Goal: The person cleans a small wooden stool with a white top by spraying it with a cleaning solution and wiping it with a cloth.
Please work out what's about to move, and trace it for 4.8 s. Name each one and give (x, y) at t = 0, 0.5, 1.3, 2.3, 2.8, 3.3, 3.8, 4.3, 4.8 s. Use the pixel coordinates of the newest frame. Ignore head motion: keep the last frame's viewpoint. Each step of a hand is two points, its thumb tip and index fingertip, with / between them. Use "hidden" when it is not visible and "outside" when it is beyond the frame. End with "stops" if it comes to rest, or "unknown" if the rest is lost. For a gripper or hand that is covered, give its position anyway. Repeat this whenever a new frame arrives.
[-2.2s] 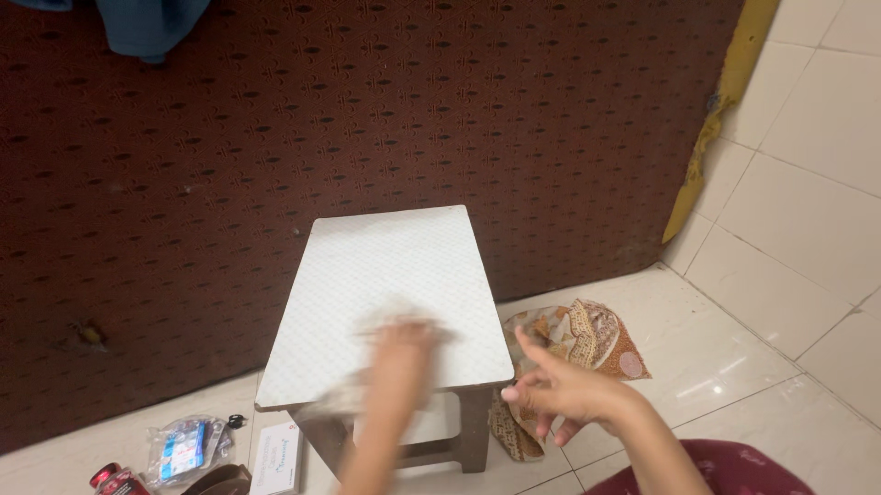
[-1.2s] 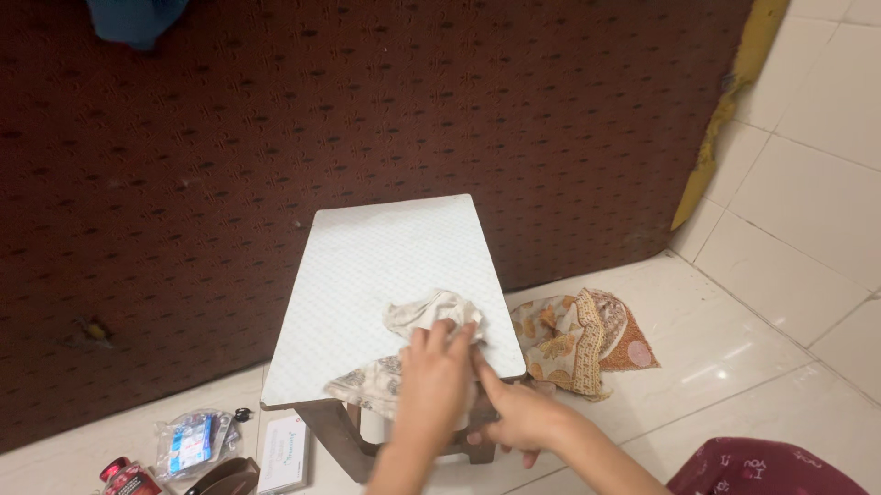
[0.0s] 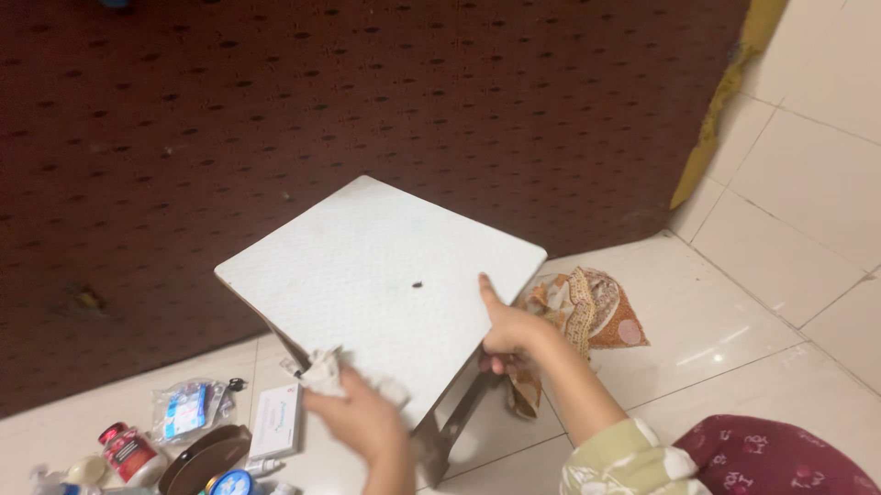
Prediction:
wooden stool with white top: (385, 286) (387, 278) (390, 280) (390, 280) (390, 280) (390, 280) (390, 280) (390, 280) (356, 278)
off-white cleaning rag: (337, 375) (295, 343) (290, 352) (409, 291) (414, 245) (457, 260) (418, 266) (256, 298) (264, 351)
left hand: (349, 368)/(336, 375) (268, 301)/(273, 316) (314, 360)/(263, 345) (412, 321)/(376, 289) (375, 183)/(393, 190) (468, 304)/(463, 275) (484, 317)/(475, 282) (281, 297)/(253, 284) (246, 322)/(214, 334)
right hand: (503, 353)/(490, 277) (516, 334)/(477, 267) (556, 336)/(536, 310) (520, 357)/(528, 307) (515, 375)/(523, 304) (551, 320)/(591, 294) (488, 355)/(530, 295) (487, 377)/(505, 296) (468, 363)/(496, 297)

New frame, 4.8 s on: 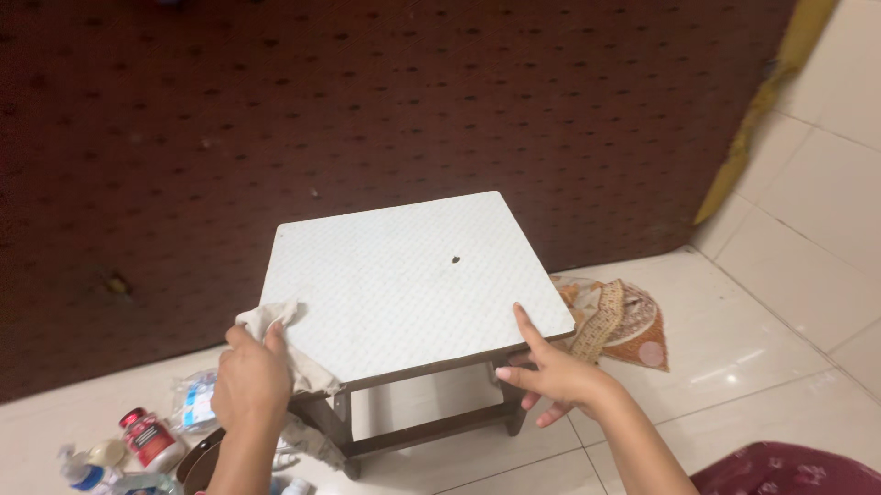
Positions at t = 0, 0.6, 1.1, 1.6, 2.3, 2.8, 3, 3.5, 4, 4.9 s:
off-white cleaning rag: (292, 355) (340, 281) (449, 276) (514, 293) (413, 305) (480, 327) (367, 338) (342, 342) (321, 306) (367, 260)
left hand: (276, 325)/(244, 336) (284, 262)/(269, 248) (450, 301)/(436, 265) (456, 335)/(477, 291) (372, 346)/(370, 301) (466, 378)/(453, 332) (361, 409)/(338, 338) (313, 355)/(304, 334) (302, 341)/(285, 292) (356, 259)/(349, 233)
right hand: (498, 373)/(525, 306) (501, 403)/(520, 313) (505, 405)/(519, 310) (511, 381)/(519, 313) (508, 378)/(541, 307) (505, 393)/(527, 315) (490, 403)/(510, 323) (472, 438)/(465, 329) (418, 346)/(433, 273) (399, 302)/(384, 268)

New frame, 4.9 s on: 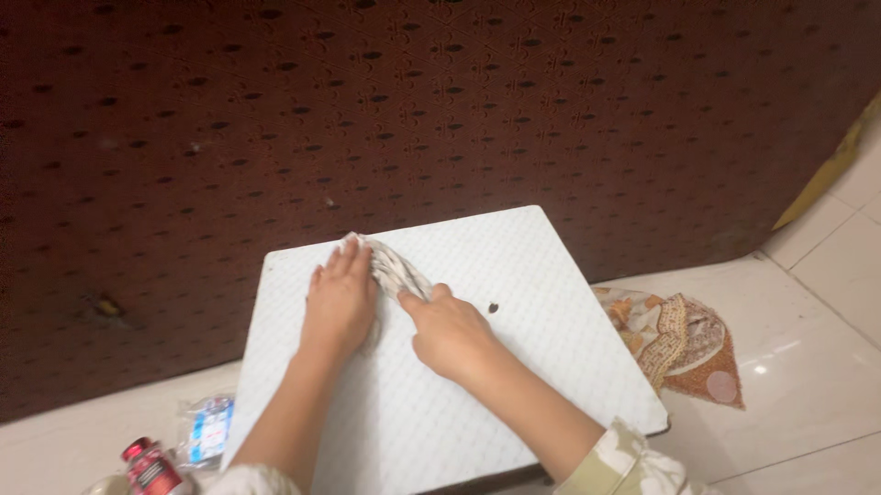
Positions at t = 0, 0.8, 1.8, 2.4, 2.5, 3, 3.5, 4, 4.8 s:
off-white cleaning rag: (383, 278) (278, 389) (321, 342) (316, 402) (319, 389) (317, 358) (313, 266) (318, 371) (394, 366)
left hand: (369, 277)/(362, 244) (257, 399)/(258, 380) (292, 364)/(298, 342) (299, 444)/(296, 407) (273, 414)/(282, 383) (286, 376)/(294, 331) (286, 270)/(294, 245) (272, 403)/(299, 332) (370, 379)/(356, 362)
right hand: (420, 338)/(402, 292) (331, 440)/(350, 327) (396, 377)/(359, 341) (381, 373)/(347, 329) (387, 376)/(350, 340) (404, 400)/(367, 333) (397, 403)/(363, 332) (388, 401)/(363, 336) (470, 380)/(476, 265)

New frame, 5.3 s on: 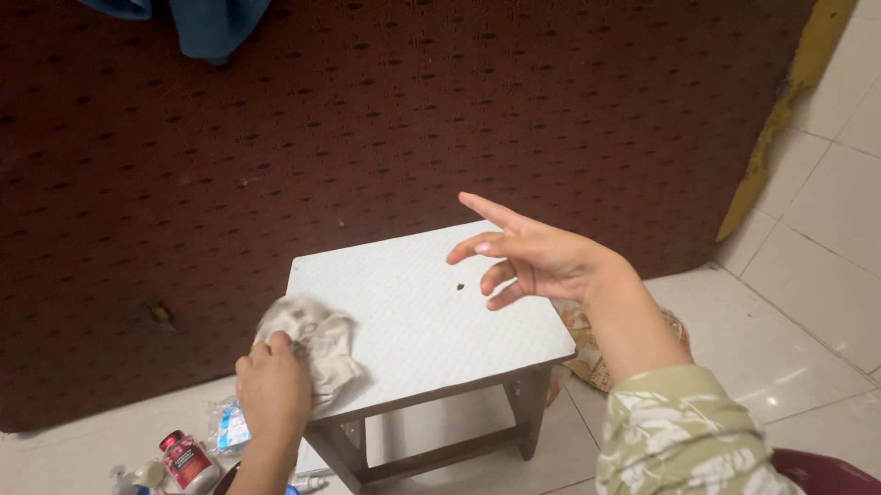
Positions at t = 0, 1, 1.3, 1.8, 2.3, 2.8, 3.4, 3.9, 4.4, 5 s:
wooden stool with white top: (420, 316) (420, 316) (420, 316) (420, 316) (420, 316) (420, 316) (420, 316) (420, 316) (420, 316) (405, 296)
off-white cleaning rag: (314, 346) (527, 299) (354, 260) (506, 251) (293, 314) (544, 367) (369, 241) (403, 329) (392, 327) (398, 242)
left hand: (305, 347)/(298, 345) (502, 292)/(503, 290) (321, 268)/(319, 268) (519, 267)/(504, 254) (289, 342)/(275, 343) (511, 316)/(520, 308) (311, 179)/(328, 179) (407, 411)/(415, 346) (383, 395)/(409, 350) (386, 290)/(395, 256)
right hand: (478, 245)/(472, 199) (439, 208)/(437, 174) (446, 210)/(458, 185) (491, 185)/(486, 157) (456, 174)/(413, 116) (596, 104)/(582, 61) (520, 143)/(510, 127) (512, 216)/(450, 172) (610, 170)/(607, 141) (514, 281)/(482, 254)

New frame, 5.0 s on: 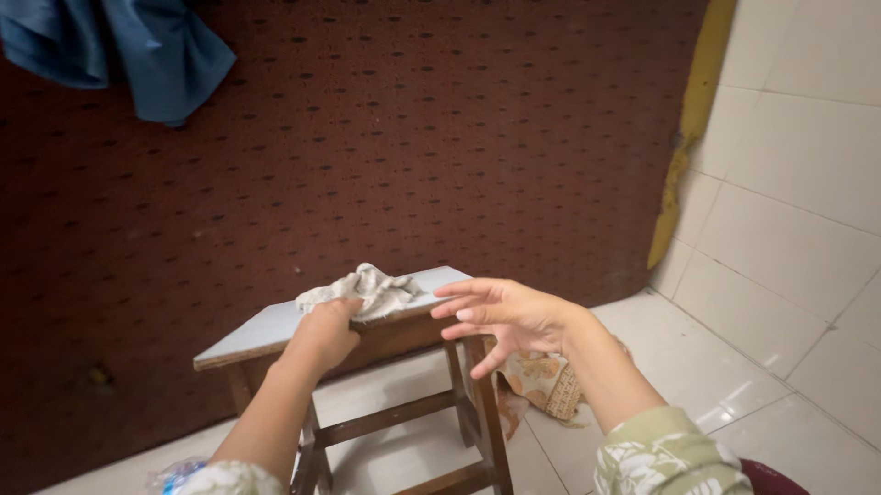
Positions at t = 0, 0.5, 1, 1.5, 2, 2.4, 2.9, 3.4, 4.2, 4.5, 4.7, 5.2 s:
wooden stool with white top: (372, 344) (374, 329) (369, 327) (369, 327) (344, 337) (360, 315) (362, 328) (363, 328) (331, 342) (342, 331) stops
off-white cleaning rag: (363, 292) (363, 287) (321, 303) (314, 312) (402, 318) (347, 335) (279, 359) (309, 364) (440, 338) (432, 299) (449, 289) (449, 286)
left hand: (352, 338)/(361, 305) (375, 311)/(361, 305) (286, 296)/(287, 308) (284, 330)/(272, 308) (422, 362)/(432, 333) (381, 368)/(390, 327) (305, 378)/(298, 376) (332, 377)/(317, 354) (438, 347)/(446, 302) (427, 304)/(417, 277) (439, 288)/(422, 270) (418, 309)/(408, 279)
right hand: (462, 314)/(436, 295) (471, 312)/(464, 281) (479, 330)/(461, 281) (473, 333)/(464, 278) (474, 327)/(458, 285) (479, 327)/(462, 283) (485, 334)/(463, 283) (483, 333)/(470, 286) (471, 306)/(488, 271) (478, 313)/(463, 263) (456, 332)/(442, 269) (461, 324)/(437, 288)

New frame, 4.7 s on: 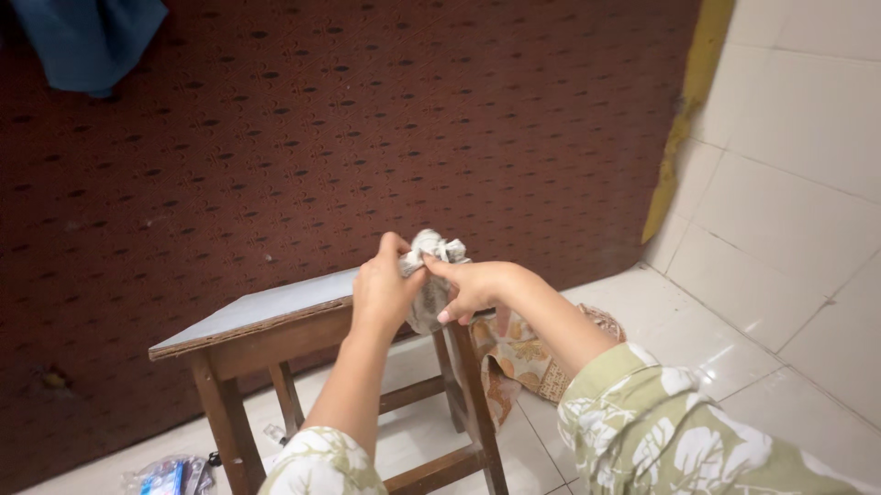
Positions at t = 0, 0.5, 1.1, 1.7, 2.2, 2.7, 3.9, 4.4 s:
wooden stool with white top: (317, 316) (309, 321) (340, 311) (338, 306) (343, 323) (340, 327) (332, 325) (339, 326)
left hand: (423, 272)/(403, 252) (398, 297)/(386, 263) (345, 336)/(342, 304) (336, 353)/(335, 307) (169, 463)/(141, 414) outside outside (178, 465)/(149, 419)
right hand: (443, 321)/(426, 250) (448, 311)/(421, 271) (430, 326)/(421, 263) (433, 299)/(425, 266) (440, 310)/(430, 263) (434, 288)/(431, 261) (432, 290)/(424, 265) (439, 293)/(433, 262)

